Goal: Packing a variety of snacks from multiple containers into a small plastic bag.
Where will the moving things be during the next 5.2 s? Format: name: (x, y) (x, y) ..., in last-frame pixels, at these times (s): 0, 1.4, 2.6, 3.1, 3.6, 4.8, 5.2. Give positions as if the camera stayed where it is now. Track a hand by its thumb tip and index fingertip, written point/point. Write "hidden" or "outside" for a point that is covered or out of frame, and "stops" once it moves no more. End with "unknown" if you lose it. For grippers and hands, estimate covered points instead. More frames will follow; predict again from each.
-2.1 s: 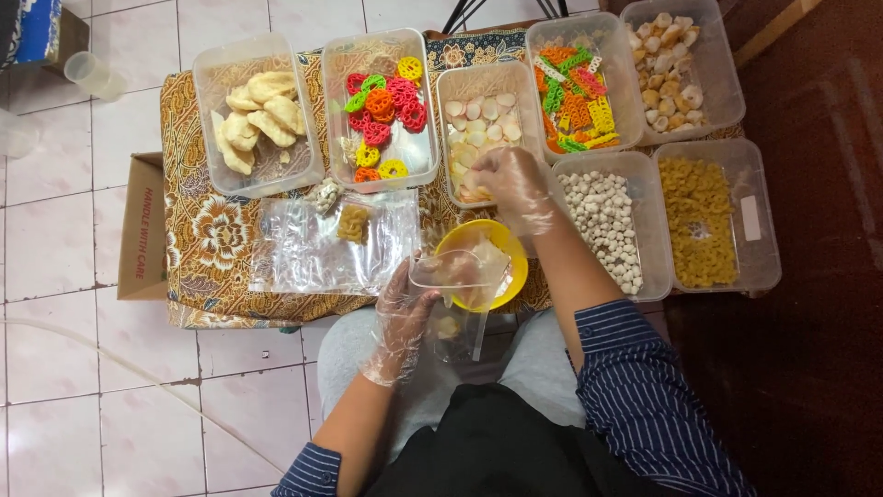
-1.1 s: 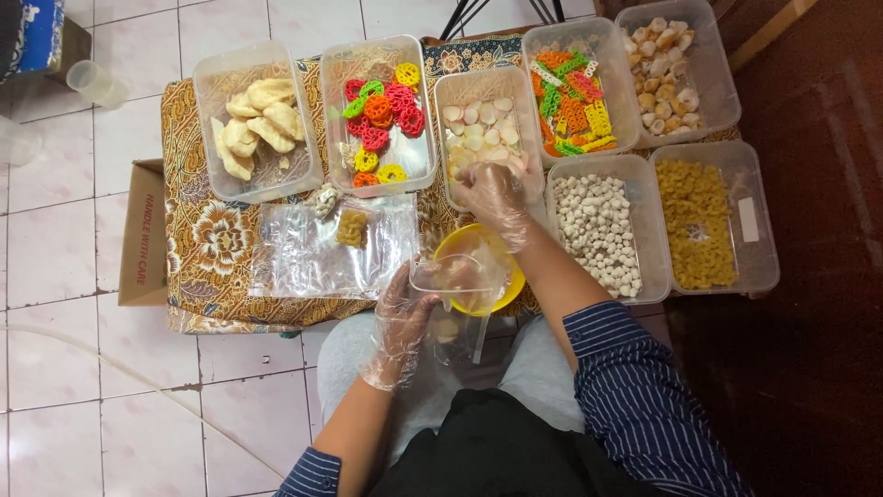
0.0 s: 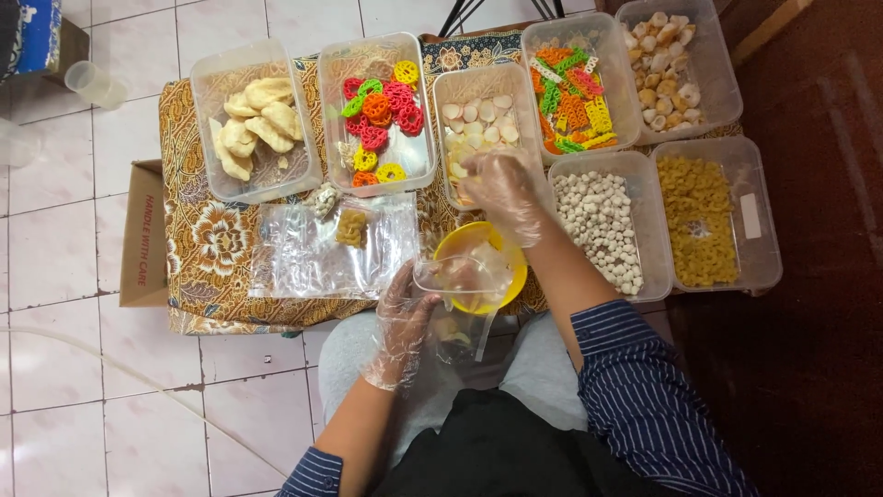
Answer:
small clear plastic bag: (453, 312) (453, 331) (522, 442) (523, 461) (556, 411) (410, 379) (363, 383)
left hand: (436, 295)/(410, 259) (469, 326)/(412, 264) outside/(578, 411) outside/(551, 397) (479, 360)/(480, 354) (360, 323)/(347, 340) (272, 353)/(287, 287)
right hand: (465, 187)/(459, 176) (463, 331)/(439, 257) (541, 420)/(540, 427) (529, 436)/(499, 414) (586, 490)/(564, 443) (587, 461)/(589, 438) (492, 375)/(459, 353)

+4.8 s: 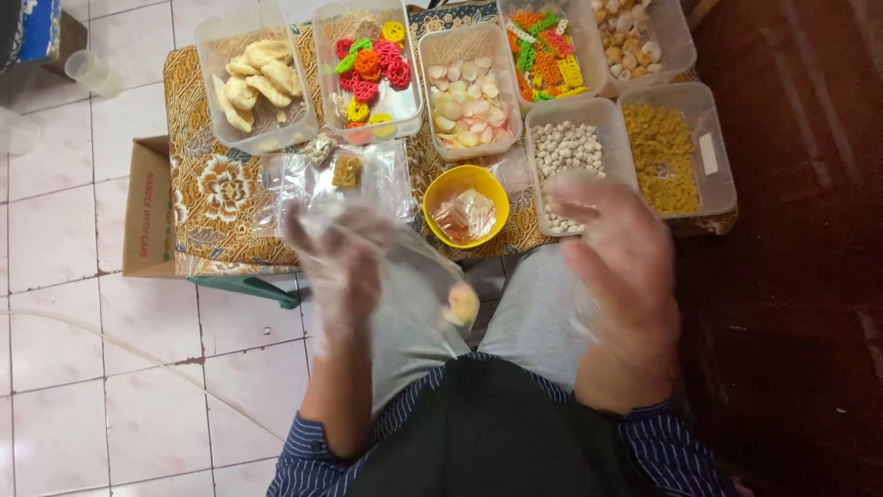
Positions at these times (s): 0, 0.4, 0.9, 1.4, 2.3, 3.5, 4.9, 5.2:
small clear plastic bag: (407, 269) (365, 279) (395, 273) (395, 253) (395, 256) (430, 270) (425, 254) (425, 262)
left hand: (362, 225)/(351, 225) (284, 242)/(294, 192) (310, 260)/(314, 176) (299, 279)/(337, 179) (336, 263)/(369, 178) (414, 210)/(440, 187) (439, 204)/(448, 177) (423, 203)/(443, 182)
right hand: (556, 266)/(554, 231) (481, 272)/(451, 260) (475, 289)/(469, 253) (481, 275)/(479, 241) (458, 282)/(454, 249) (462, 107)/(460, 103) (436, 115)/(433, 110) (435, 119)/(420, 119)

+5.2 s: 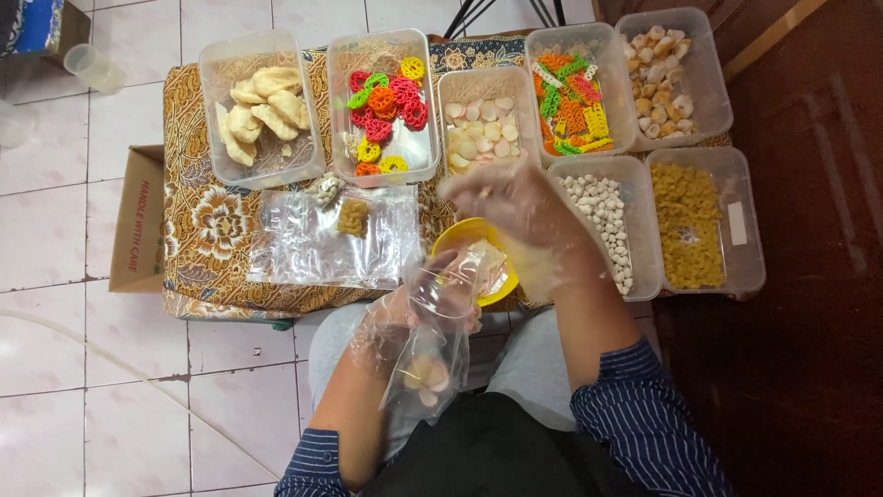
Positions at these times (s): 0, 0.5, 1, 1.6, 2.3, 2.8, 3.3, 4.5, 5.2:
left hand: (433, 277)/(456, 254) (423, 291)/(440, 251) (432, 299)/(444, 249) (426, 320)/(447, 250) (406, 351)/(456, 257) (437, 332)/(448, 255) (422, 347)/(450, 254) (449, 328)/(454, 262) (418, 347)/(459, 257)
right hand: (455, 206)/(439, 203) (452, 198)/(453, 195) (468, 199)/(458, 193) (467, 200)/(445, 203) (480, 212)/(475, 201) (485, 204)/(477, 194) (436, 266)/(428, 259) (454, 250)/(442, 249) (481, 211)/(473, 202)

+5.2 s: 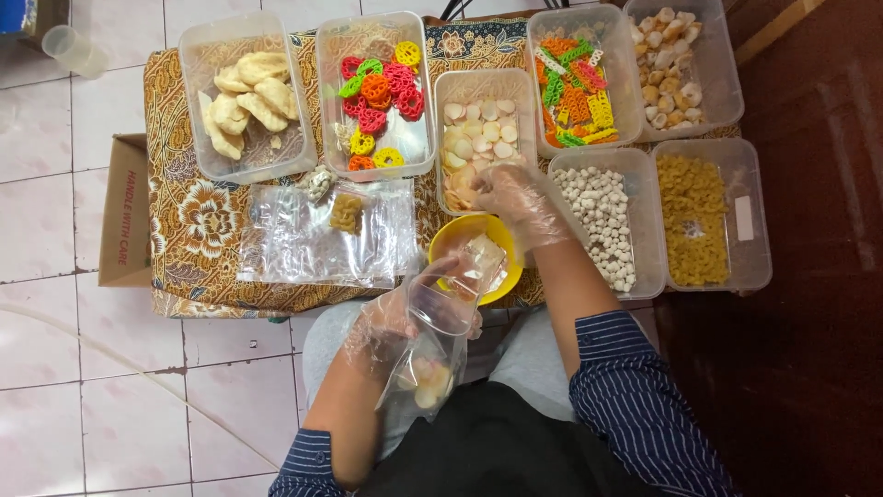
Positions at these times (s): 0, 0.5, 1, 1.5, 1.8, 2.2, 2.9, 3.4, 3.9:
left hand: (416, 352)/(458, 256) (403, 341)/(446, 258) (411, 351)/(449, 256) (410, 351)/(449, 257) (408, 358)/(447, 262) (416, 347)/(444, 258) (448, 344)/(448, 259) (461, 340)/(449, 263) (414, 330)/(449, 260)
right hand: (480, 204)/(472, 195) (472, 203)/(474, 202) (487, 179)/(484, 168) (454, 216)/(440, 183) (449, 213)/(435, 191) (455, 209)/(460, 196) (493, 176)/(490, 163) (462, 242)/(453, 238) (477, 205)/(468, 197)

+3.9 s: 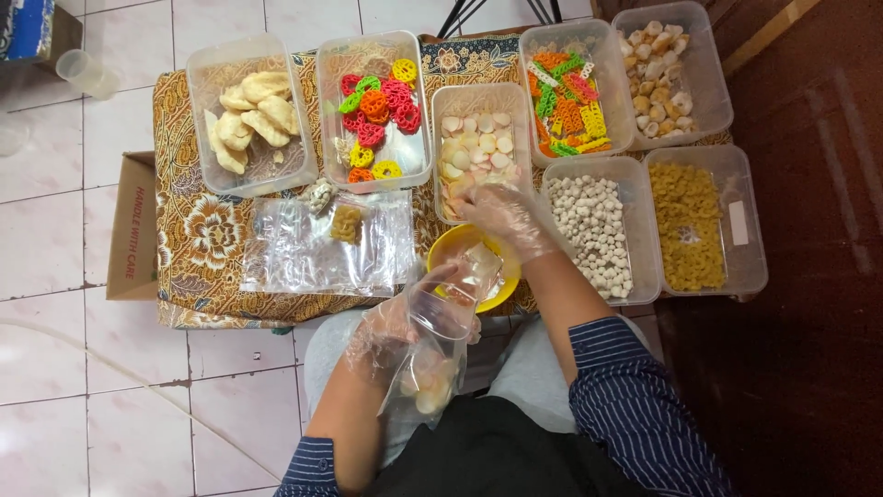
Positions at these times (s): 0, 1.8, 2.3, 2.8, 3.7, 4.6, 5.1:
small clear plastic bag: (432, 352) (428, 348) (419, 326) (425, 320) (492, 386) (499, 342) (496, 335)
left hand: (414, 336)/(448, 266) (403, 310)/(425, 258) (384, 256)/(409, 279) (395, 250)/(382, 249) (505, 407)/(469, 339) (501, 375)/(477, 308) (500, 364)/(476, 300)
right hand: (476, 213)/(467, 206) (598, 146)/(598, 123) (674, 116)/(686, 89) (681, 80)/(689, 61) (564, 373)/(551, 367) (676, 106)/(671, 84) (673, 105)/(685, 90)

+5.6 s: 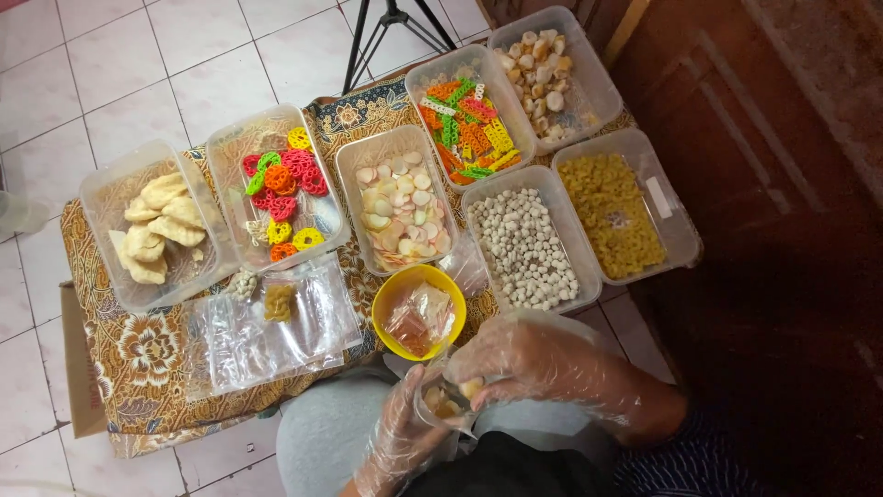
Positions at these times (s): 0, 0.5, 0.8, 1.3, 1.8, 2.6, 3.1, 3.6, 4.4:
left hand: (463, 421)/(419, 367) (463, 424)/(422, 365) (461, 417)/(422, 358) (465, 436)/(425, 375) (462, 433)/(424, 370) (452, 425)/(415, 362) (456, 431)/(420, 369) (457, 418)/(425, 354) (463, 442)/(426, 380)
right hand: (473, 402)/(449, 380) (565, 108)/(558, 75) (555, 117)/(546, 112) (468, 419)/(456, 409) (571, 111)/(575, 134) (553, 112)/(550, 111) (485, 331)/(457, 315) (550, 134)/(575, 130) (504, 399)/(483, 381)

